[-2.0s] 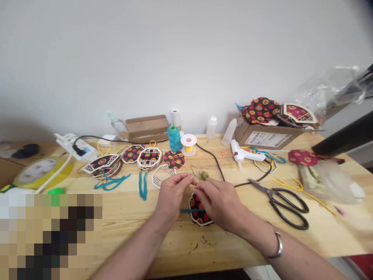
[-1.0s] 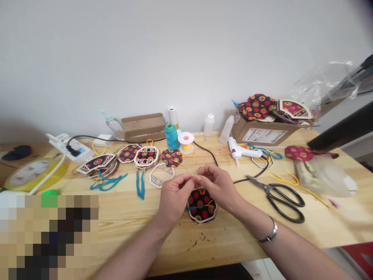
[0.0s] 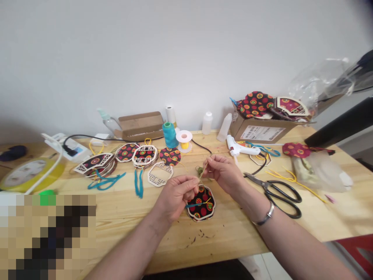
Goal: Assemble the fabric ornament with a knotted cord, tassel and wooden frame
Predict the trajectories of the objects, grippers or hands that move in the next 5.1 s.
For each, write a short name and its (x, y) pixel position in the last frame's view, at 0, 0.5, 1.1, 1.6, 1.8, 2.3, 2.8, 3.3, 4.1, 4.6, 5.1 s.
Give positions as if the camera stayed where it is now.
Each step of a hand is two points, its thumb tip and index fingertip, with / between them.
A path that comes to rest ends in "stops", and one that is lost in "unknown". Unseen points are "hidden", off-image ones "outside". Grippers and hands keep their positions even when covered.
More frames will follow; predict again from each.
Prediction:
thin yellow knotted cord: (201, 177) (195, 178) (196, 177) (198, 177) (197, 176) (197, 177) (197, 168) (203, 178) (197, 177) (197, 178) (198, 180)
left hand: (200, 180)/(199, 188) (196, 178)/(199, 181) (199, 177)/(198, 186) (198, 178)/(198, 186) (197, 177)/(198, 183) (198, 178)/(198, 186) (191, 173)/(192, 173) (200, 184)/(203, 186) (199, 178)/(199, 173) (199, 179)/(201, 180) (199, 181)/(200, 183)
right hand: (207, 158)/(209, 165) (193, 174)/(196, 177) (196, 172)/(202, 179) (197, 169)/(204, 179) (198, 168)/(203, 180) (197, 175)/(201, 180) (204, 166)/(206, 171) (202, 164)/(205, 169) (197, 174)/(200, 178) (195, 174)/(200, 178) (196, 177)/(201, 179)

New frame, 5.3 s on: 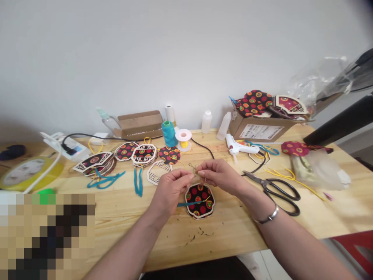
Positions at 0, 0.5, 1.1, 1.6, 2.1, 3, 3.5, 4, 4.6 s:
thin yellow knotted cord: (195, 174) (196, 172) (190, 178) (188, 177) (193, 171) (198, 174) stops
left hand: (195, 175)/(194, 178) (193, 173)/(193, 174) (193, 172)/(192, 172) (191, 171)/(190, 172) (193, 172)/(193, 173) (199, 176)/(200, 180) (199, 177)/(198, 183) (199, 175)/(201, 173) (198, 176)/(201, 176)
right hand: (197, 173)/(198, 177) (200, 168)/(204, 175) (197, 183)/(194, 185) (194, 185)/(194, 188) (197, 167)/(197, 174) (197, 168)/(200, 174) stops

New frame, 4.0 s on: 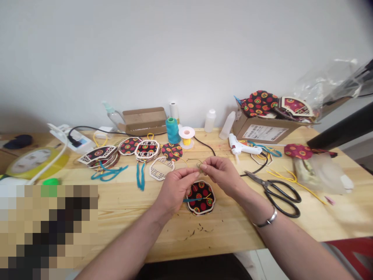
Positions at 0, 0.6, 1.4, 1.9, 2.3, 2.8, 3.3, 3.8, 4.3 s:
left hand: (201, 172)/(203, 171) (200, 172)/(203, 173) (198, 170)/(200, 174) (192, 168)/(194, 176) (196, 170)/(196, 169) (198, 171)/(199, 173) (199, 169)/(199, 178) (205, 179)/(207, 183) (202, 180)/(205, 187)
right hand: (199, 165)/(204, 171) (198, 166)/(204, 172) (200, 168)/(203, 173) (207, 161)/(207, 165) (207, 161)/(208, 166) (203, 165)/(205, 169) stops

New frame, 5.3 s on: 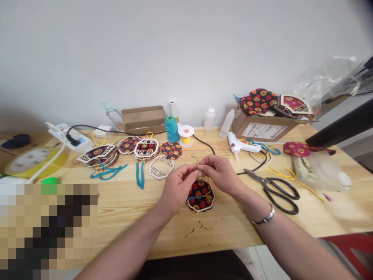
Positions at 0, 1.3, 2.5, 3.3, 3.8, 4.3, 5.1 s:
left hand: (200, 171)/(203, 170) (195, 167)/(195, 168) (198, 169)/(198, 169) (202, 171)/(202, 174) (201, 171)/(202, 174) (199, 171)/(201, 172) (194, 167)/(194, 170)
right hand: (198, 166)/(202, 171) (202, 165)/(204, 171) (196, 166)/(199, 169) (199, 165)/(203, 169) (198, 166)/(201, 172) (197, 169)/(201, 172) (205, 161)/(206, 166)

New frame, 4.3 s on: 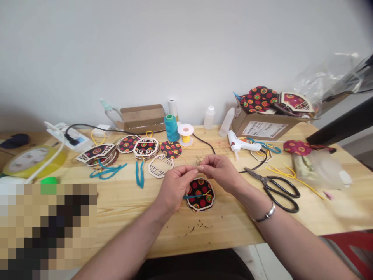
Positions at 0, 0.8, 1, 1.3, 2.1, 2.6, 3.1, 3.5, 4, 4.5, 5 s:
left hand: (199, 169)/(201, 171) (194, 166)/(194, 169) (192, 166)/(192, 167) (202, 176)/(206, 176) (197, 170)/(194, 169) (200, 171)/(201, 171) (201, 172)/(202, 172) (201, 174)/(203, 172) (200, 173)/(201, 173) (196, 168)/(195, 168) (194, 165)/(192, 165)
right hand: (197, 167)/(201, 170) (205, 159)/(206, 165) (206, 159)/(206, 164) (204, 159)/(205, 164) (198, 162)/(204, 167) (199, 166)/(202, 171) (198, 166)/(202, 171) (198, 169)/(203, 172) (198, 169)/(202, 172) (202, 167)/(205, 172) (194, 174)/(195, 180)

